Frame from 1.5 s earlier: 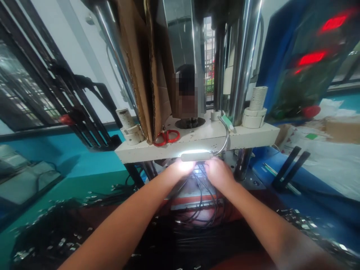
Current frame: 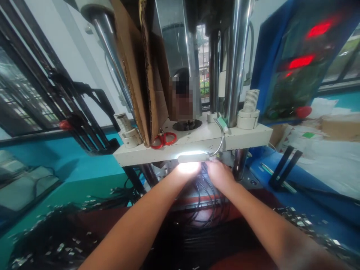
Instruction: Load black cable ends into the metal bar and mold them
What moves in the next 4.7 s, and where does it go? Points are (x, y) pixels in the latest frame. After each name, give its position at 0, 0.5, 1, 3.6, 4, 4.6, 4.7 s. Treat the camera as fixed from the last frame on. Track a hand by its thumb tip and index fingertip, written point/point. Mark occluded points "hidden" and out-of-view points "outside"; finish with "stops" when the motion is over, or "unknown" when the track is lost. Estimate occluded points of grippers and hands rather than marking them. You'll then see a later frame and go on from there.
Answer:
metal bar loaded with black cables: (203, 170) (203, 171) (195, 169) (193, 174) stops
right hand: (210, 167)/(206, 165) (210, 168)/(207, 169) (200, 165)/(201, 163) unknown

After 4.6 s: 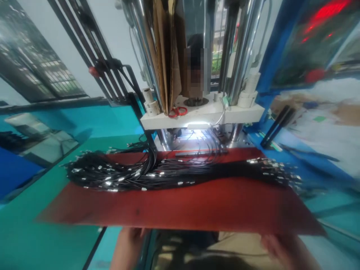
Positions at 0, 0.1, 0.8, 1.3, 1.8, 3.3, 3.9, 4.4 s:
bundle of black cables with metal ends: hidden hidden hidden hidden hidden (187, 169) (191, 157) (203, 154)
left hand: (146, 223)/(150, 229) (147, 223)/(150, 228) (177, 151)/(177, 144) (180, 151)/(180, 145) (248, 237)/(252, 226) (181, 170)/(183, 170) (180, 159)/(182, 158) (181, 161)/(182, 161)

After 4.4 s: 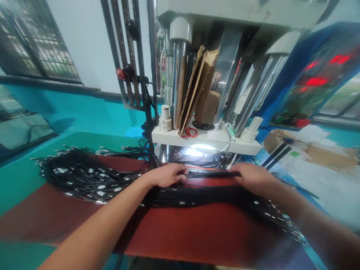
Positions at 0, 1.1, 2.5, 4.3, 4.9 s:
bundle of black cables with metal ends: (207, 173) (204, 175) (194, 174) hidden (232, 242)
left hand: (187, 178)/(186, 177) (190, 174)/(186, 176) (190, 171)/(185, 177) unknown

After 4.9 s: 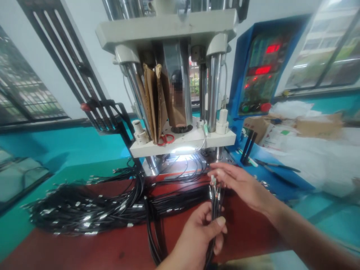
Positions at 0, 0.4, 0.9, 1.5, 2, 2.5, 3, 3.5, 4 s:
bundle of black cables with metal ends: (213, 238) (216, 243) (214, 246) (212, 250) (212, 251) (215, 250) (215, 252) (215, 250) (217, 214)
left hand: (225, 218)/(223, 212) (221, 209)/(220, 208) (223, 208)/(220, 206) (226, 209)/(221, 205) (228, 206)/(224, 202) (215, 196)/(220, 205) (215, 201)/(220, 209) (226, 209)/(229, 213) (231, 214)/(224, 198)
right hand: (220, 171)/(212, 166) (214, 182)/(208, 175) (216, 184)/(213, 186) (211, 178)/(213, 187) (211, 181)/(211, 186) (211, 182)/(210, 185) (210, 185)/(209, 188) (208, 182)/(209, 185) (205, 168)/(208, 173)

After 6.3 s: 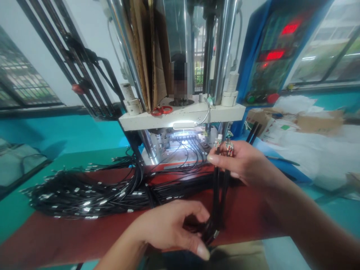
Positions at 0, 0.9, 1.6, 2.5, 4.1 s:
bundle of black cables with metal ends: (213, 227) (211, 231) (211, 230) (209, 229) (210, 240)
left hand: (216, 255)/(211, 230) (213, 219)/(212, 229) (223, 254)/(217, 246) (211, 198)/(209, 206) (225, 214)/(225, 211)
right hand: (210, 158)/(212, 163) (209, 164)/(212, 167) (207, 173)/(207, 173) (207, 186)/(205, 178) (205, 181)/(204, 187)

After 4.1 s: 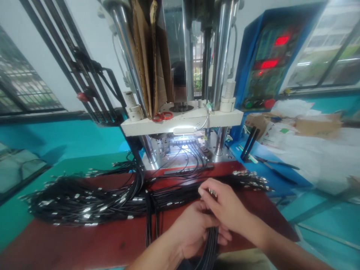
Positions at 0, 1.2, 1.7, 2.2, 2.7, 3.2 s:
slotted metal bar: hidden (230, 173) (216, 189) (216, 191) (213, 190) (220, 194)
bundle of black cables with metal ends: (210, 248) (198, 253) (198, 263) outside outside (196, 268)
left hand: (225, 220)/(225, 216) (216, 213)/(214, 209) (225, 214)/(220, 218) (227, 218)/(229, 228) (227, 218)/(227, 226) (220, 208)/(216, 211)
right hand: (204, 186)/(203, 192) (249, 183)/(248, 179) (228, 193)/(217, 188) (226, 197)/(218, 190) (224, 201)/(217, 191) (228, 198)/(221, 193)

